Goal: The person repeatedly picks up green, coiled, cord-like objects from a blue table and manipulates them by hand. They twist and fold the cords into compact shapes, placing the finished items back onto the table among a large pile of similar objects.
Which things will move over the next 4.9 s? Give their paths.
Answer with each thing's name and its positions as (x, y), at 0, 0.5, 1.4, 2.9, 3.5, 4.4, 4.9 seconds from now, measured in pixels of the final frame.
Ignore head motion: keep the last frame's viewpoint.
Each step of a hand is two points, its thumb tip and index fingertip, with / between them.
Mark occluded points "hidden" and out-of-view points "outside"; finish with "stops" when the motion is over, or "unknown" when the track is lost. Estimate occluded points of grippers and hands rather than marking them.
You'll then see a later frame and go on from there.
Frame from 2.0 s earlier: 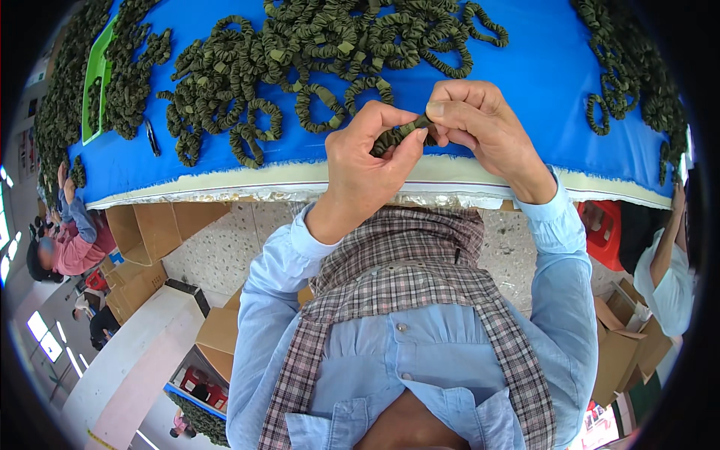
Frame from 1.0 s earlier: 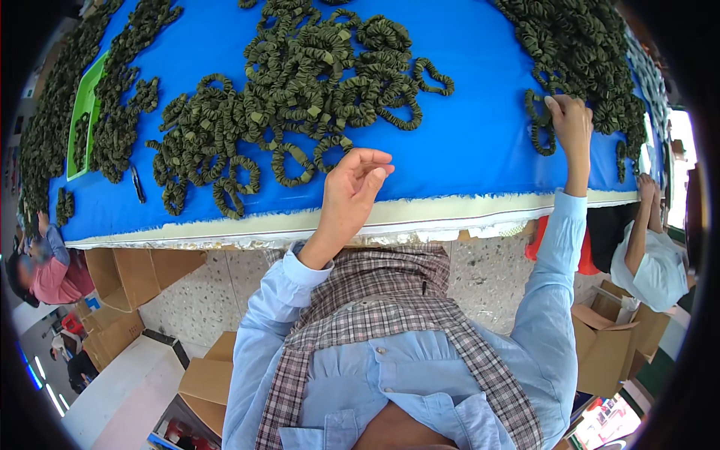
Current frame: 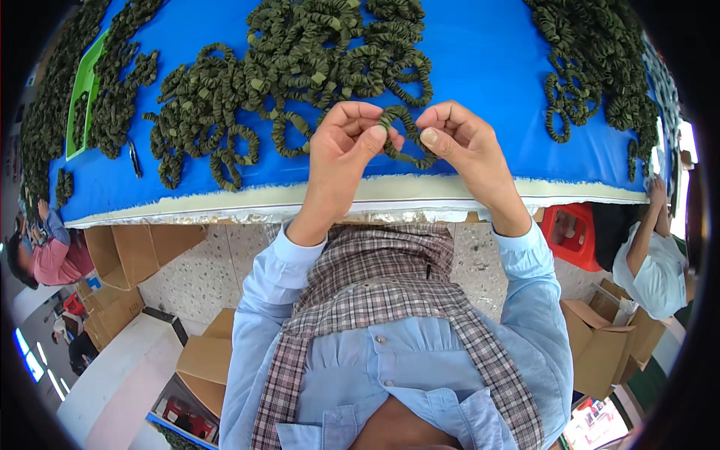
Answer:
green ruched hair tie: (406, 137) (390, 135) (377, 168) (389, 162) (390, 153) (384, 160) (394, 174)
left hand: (383, 127)/(378, 113) (360, 125)/(362, 116) (366, 132)/(379, 126) (365, 156)/(361, 151) (384, 148)/(388, 133) (400, 156)/(394, 149) (374, 160)/(387, 154)
right hand: (425, 133)/(423, 124) (413, 137)/(407, 121) (392, 148)/(393, 141) (435, 124)/(439, 140) (413, 130)/(405, 144) (424, 139)/(429, 151) (428, 170)/(419, 169)

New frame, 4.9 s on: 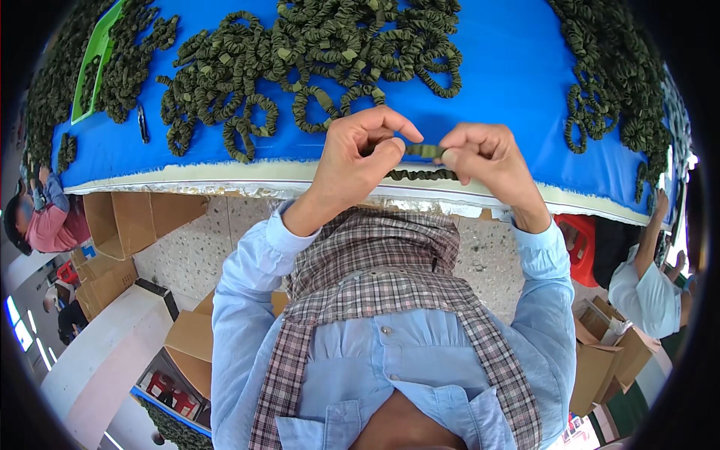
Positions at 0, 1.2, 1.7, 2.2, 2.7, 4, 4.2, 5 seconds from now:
green ruched hair tie: (421, 160) (413, 156) (410, 154) (402, 153) (417, 131) (405, 143) (415, 146) (402, 139)
left hand: (399, 144)/(413, 140) (391, 150)/(403, 132) (425, 154)/(424, 144) (404, 156)/(405, 137) (401, 133)/(405, 109) (403, 150)/(398, 140) (396, 139)/(403, 127) (417, 143)/(413, 124)
right hand: (451, 160)/(442, 159) (437, 147)/(436, 161) (447, 141)/(444, 154) (422, 147)/(423, 156) (439, 122)/(428, 130) (439, 133)/(439, 138) (422, 142)/(419, 131) (427, 124)/(424, 135)

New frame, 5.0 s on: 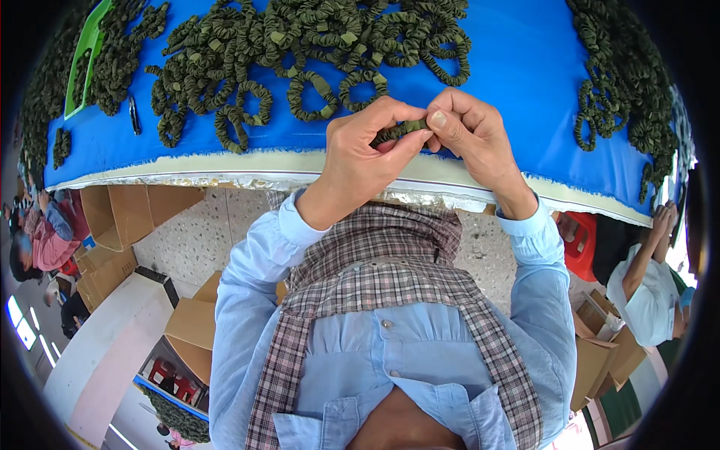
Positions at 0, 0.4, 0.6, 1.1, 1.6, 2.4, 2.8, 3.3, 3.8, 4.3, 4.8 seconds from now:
green ruched hair tie: (405, 130) (402, 128) (465, 129) (573, 113) stops
green ruched hair tie: (447, 64) (447, 64) (447, 64) (447, 64) (437, 113) (431, 127) (426, 136) (416, 136) (420, 140) (430, 138) (417, 134)
left hand: (421, 134)/(417, 114) (418, 130)/(410, 118) (426, 126)/(421, 97) (398, 114)/(405, 101) (417, 95)/(421, 70) (419, 103)/(424, 94) (395, 110)/(403, 110) (419, 131)/(411, 125) (412, 144)/(419, 128) (438, 138)/(434, 119) (389, 135)/(397, 120)
right hand: (433, 115)/(429, 126) (433, 118)/(428, 124) (479, 106)/(475, 105) (478, 60)/(487, 61) (456, 115)/(470, 116) (431, 122)/(430, 120) (457, 116)/(448, 130) (445, 117)/(447, 131) (433, 124)/(434, 132) (448, 105)/(447, 130) (467, 99)/(454, 121)

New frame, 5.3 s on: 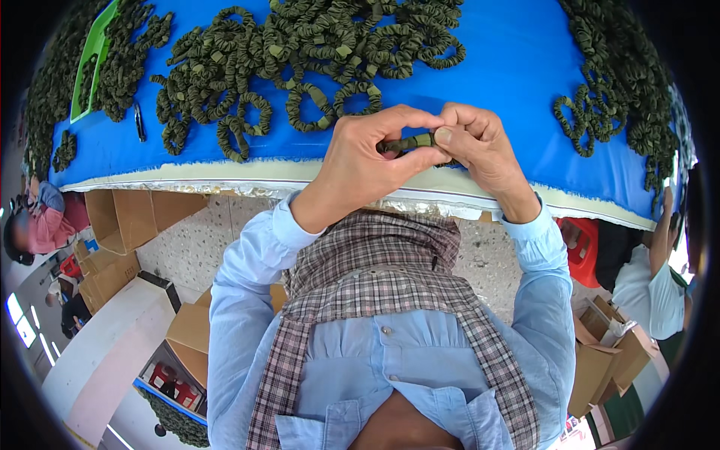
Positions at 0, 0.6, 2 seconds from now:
left hand: (427, 149)/(429, 129) (404, 146)/(412, 124) (429, 135)/(422, 136)
right hand: (441, 134)/(444, 147) (423, 146)/(426, 158) (459, 125)/(459, 145)

